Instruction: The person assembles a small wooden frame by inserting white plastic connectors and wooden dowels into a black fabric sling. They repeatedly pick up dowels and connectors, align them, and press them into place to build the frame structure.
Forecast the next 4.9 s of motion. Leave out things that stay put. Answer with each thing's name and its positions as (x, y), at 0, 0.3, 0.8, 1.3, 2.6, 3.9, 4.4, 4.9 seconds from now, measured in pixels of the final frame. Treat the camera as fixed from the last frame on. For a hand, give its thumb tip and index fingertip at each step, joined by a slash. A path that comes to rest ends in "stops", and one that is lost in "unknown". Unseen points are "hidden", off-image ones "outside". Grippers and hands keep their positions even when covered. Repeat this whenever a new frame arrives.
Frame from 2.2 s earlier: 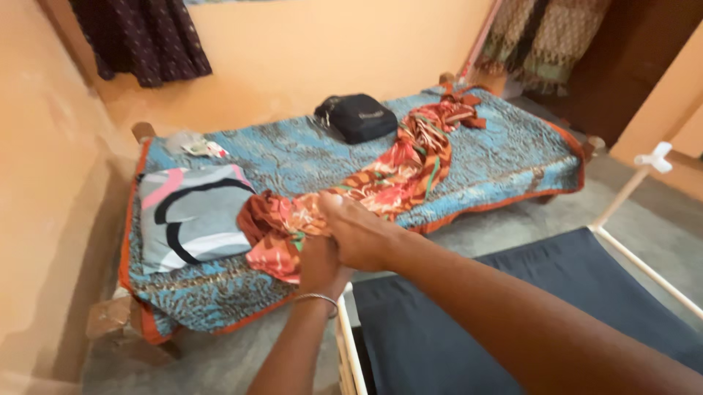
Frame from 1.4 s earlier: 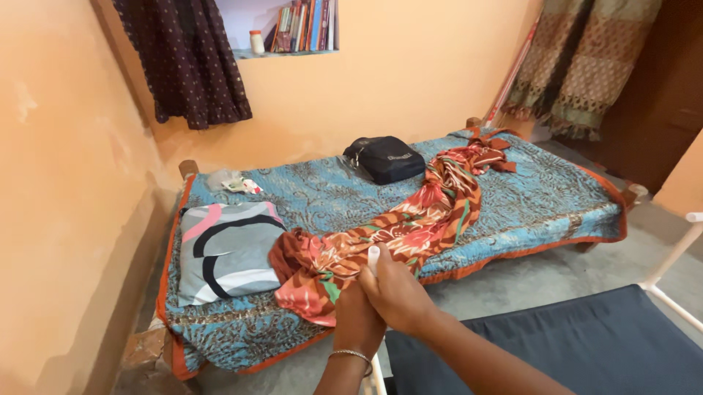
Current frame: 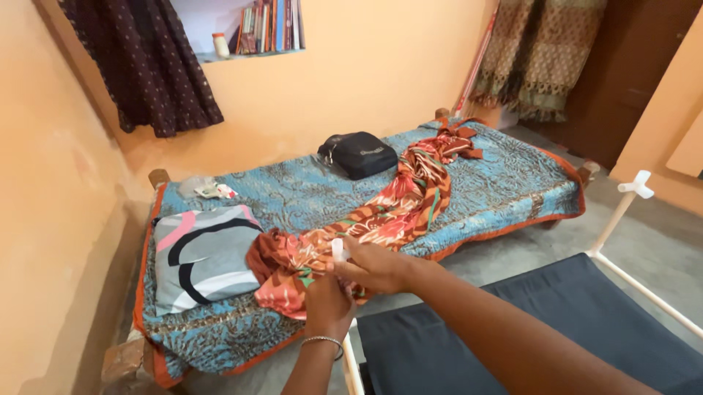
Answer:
dowel rack with black fabric shelves: (538, 318) (536, 316) (506, 371) (506, 371) (506, 371) (506, 371) (538, 361) (536, 367)
white plastic connector: (339, 251) (337, 246) (328, 234) hidden hidden hidden (343, 255) (345, 262)
short wooden dowel: hidden hidden hidden hidden outside (388, 271) (432, 387) (412, 391)
left hand: (348, 280)/(348, 280) (344, 278)/(344, 278) (341, 284)/(321, 291) outside/(633, 337) outside (325, 203)/(325, 204) (329, 227)/(339, 237) (333, 228)/(342, 243)
right hand: (330, 270)/(345, 256) (328, 275)/(343, 258) (378, 312)/(383, 266) outside/(693, 367) outside (392, 273)/(397, 279) (346, 291)/(345, 298) (347, 283)/(347, 294)

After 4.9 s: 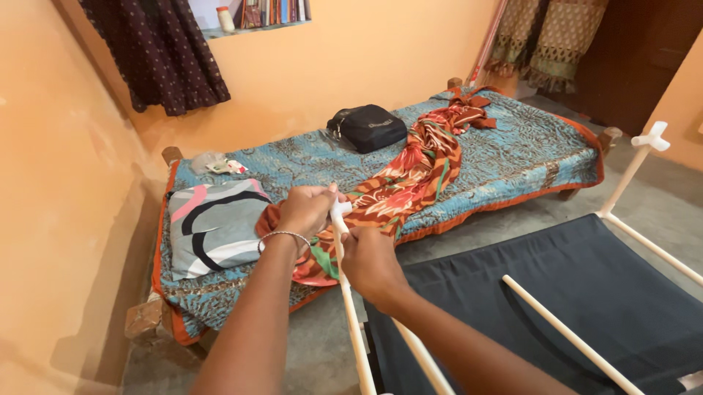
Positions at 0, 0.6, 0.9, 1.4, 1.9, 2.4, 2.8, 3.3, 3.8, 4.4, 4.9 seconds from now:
dowel rack with black fabric shelves: (527, 313) (518, 305) (521, 314) (533, 302) (550, 347) (538, 340) (538, 339) (539, 338) (524, 332) (507, 319) (493, 318)
white plastic connector: (339, 208) (336, 202) (333, 203) (347, 232) stops
short wooden dowel: (406, 332) (370, 305) (358, 297) (364, 316) (378, 296) (373, 309) (374, 313) (370, 309) (354, 308) (314, 270) (302, 263)
left hand: (333, 186)/(343, 202) (333, 188)/(341, 197) (331, 188)/(339, 200) (329, 241)/(338, 269) (363, 245)/(365, 245) (360, 251)/(366, 255) (365, 255)/(371, 257) (358, 258)/(366, 262) (350, 260)/(355, 256) (323, 235)/(324, 243) (305, 241)/(316, 240)
right hand: (345, 235)/(346, 247) (335, 222)/(333, 234) (333, 222)/(326, 229) (360, 283)/(353, 316) (427, 352)/(367, 361) (440, 367)/(370, 364) (443, 363)/(372, 366) (433, 352)/outside (399, 337)/(374, 392) (421, 325)/(430, 330) (283, 300)/(291, 254)

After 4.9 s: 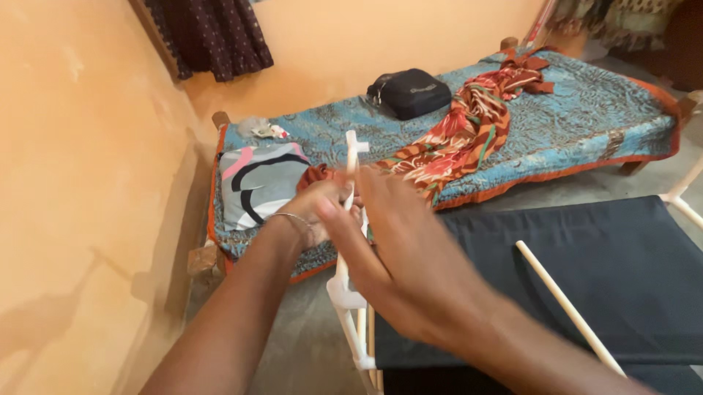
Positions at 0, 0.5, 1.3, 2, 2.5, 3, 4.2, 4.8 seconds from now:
dowel rack with black fabric shelves: (533, 285) (521, 278) (539, 286) (511, 285) (524, 289) (529, 281) (486, 267) (521, 257)
short wooden dowel: (348, 206) (349, 193) (358, 190) (368, 192) (368, 192) (368, 192) (368, 192) hidden
short wooden dowel: (569, 307) (569, 307) (569, 307) (569, 307) (632, 252) outside (681, 140) (667, 181)
left hand: (352, 194)/(362, 193) (331, 214)/(340, 212) (342, 191)/(348, 190) (485, 159)/(464, 139) (523, 293)/(501, 240) (443, 246)/(445, 208) (521, 128)/(516, 136) (564, 129)/(550, 148)
right hand: (331, 214)/(340, 183) (247, 278)/(280, 212) (254, 268)/(288, 197) (526, 274)/(560, 258) (638, 277)/(640, 272) outside (638, 163)/(639, 174) (635, 204)/(629, 219)

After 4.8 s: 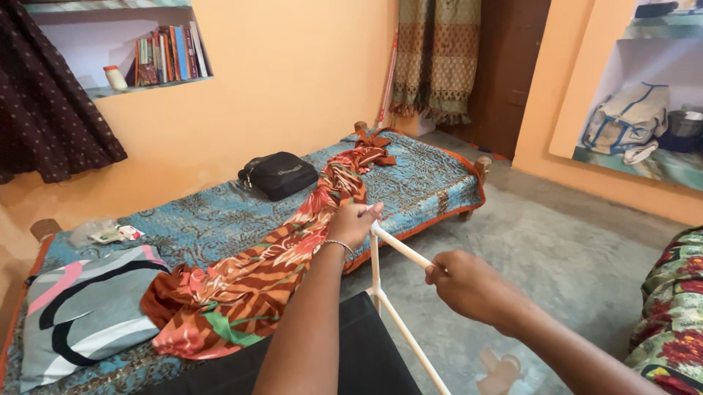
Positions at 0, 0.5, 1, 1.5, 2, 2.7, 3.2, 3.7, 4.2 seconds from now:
dowel rack with black fabric shelves: (357, 351) (356, 353) (360, 356) (371, 354) (359, 362) (250, 394) outside stops
short wooden dowel: (425, 263) (421, 269) (423, 269) (421, 254) (442, 290) (432, 272) (433, 278) stops
left hand: (380, 207)/(376, 223) (374, 209)/(378, 215) (381, 204)/(376, 215) (380, 202)/(374, 217) (377, 207)/(367, 216) (417, 243)/(430, 244) (414, 246)/(429, 251) (421, 249)/(438, 255) (408, 248)/(435, 260)
right hand: (431, 272)/(434, 283) (428, 278)/(433, 287) (425, 274)/(430, 283) (418, 260)/(425, 272) (415, 258)/(401, 274) (492, 347)/(472, 338) (514, 372)/(486, 334) (505, 352)/(475, 331) (542, 288)/(480, 297)

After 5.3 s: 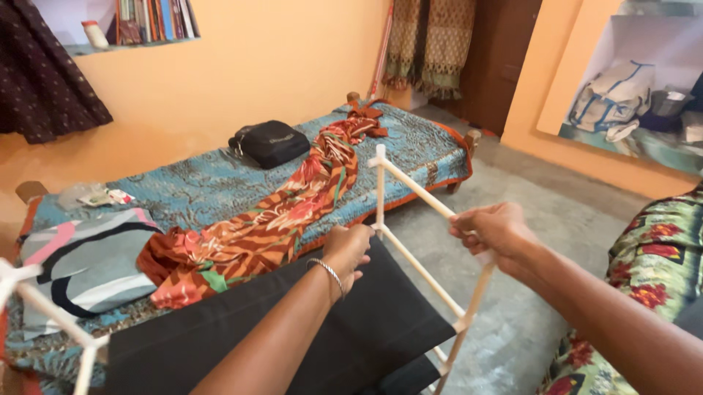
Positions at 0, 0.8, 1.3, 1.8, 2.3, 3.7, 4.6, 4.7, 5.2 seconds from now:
dowel rack with black fabric shelves: (275, 324) (345, 295) (370, 275) stops
short wooden dowel: (429, 200) (497, 167) stops
black fabric panel: (690, 320) (690, 320) (690, 320) (690, 320) outside outside outside outside outside
long wooden dowel: hidden hidden outside outside outside outside outside outside (576, 375)
left hand: (373, 229)/(369, 241) (421, 218)/(415, 234) (553, 278)/(543, 287) (615, 324)/(608, 326) (591, 317)/(595, 323) outside (554, 380)/(555, 385) (529, 367)/(530, 370) (447, 386)/outside
right hand: (453, 220)/(453, 226) (577, 171)/(561, 186) (691, 311)/(676, 312) outside outside outside outside outside (701, 342)/outside

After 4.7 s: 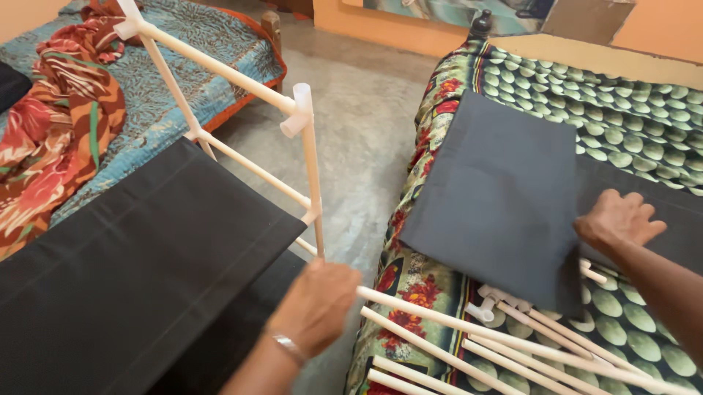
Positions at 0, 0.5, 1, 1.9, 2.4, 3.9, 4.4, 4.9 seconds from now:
black fabric panel: (500, 197) (478, 188) (463, 201) (519, 212) (521, 207) (518, 203) (524, 200) (523, 211)
long wooden dowel: (494, 335) (378, 294) (328, 274) (377, 257) (355, 273) hidden hidden (303, 344)
left hand: (346, 294)/(347, 297) (273, 354)/(260, 373) (261, 371)/(264, 387) (324, 339)/(323, 361) (288, 363)/(288, 371) unknown
right hand: (586, 222)/(608, 206) (479, 194)/(487, 189) (467, 246)/(482, 226) (582, 234)/(593, 224) (411, 241)/(426, 227) (425, 216)/(428, 219) stops

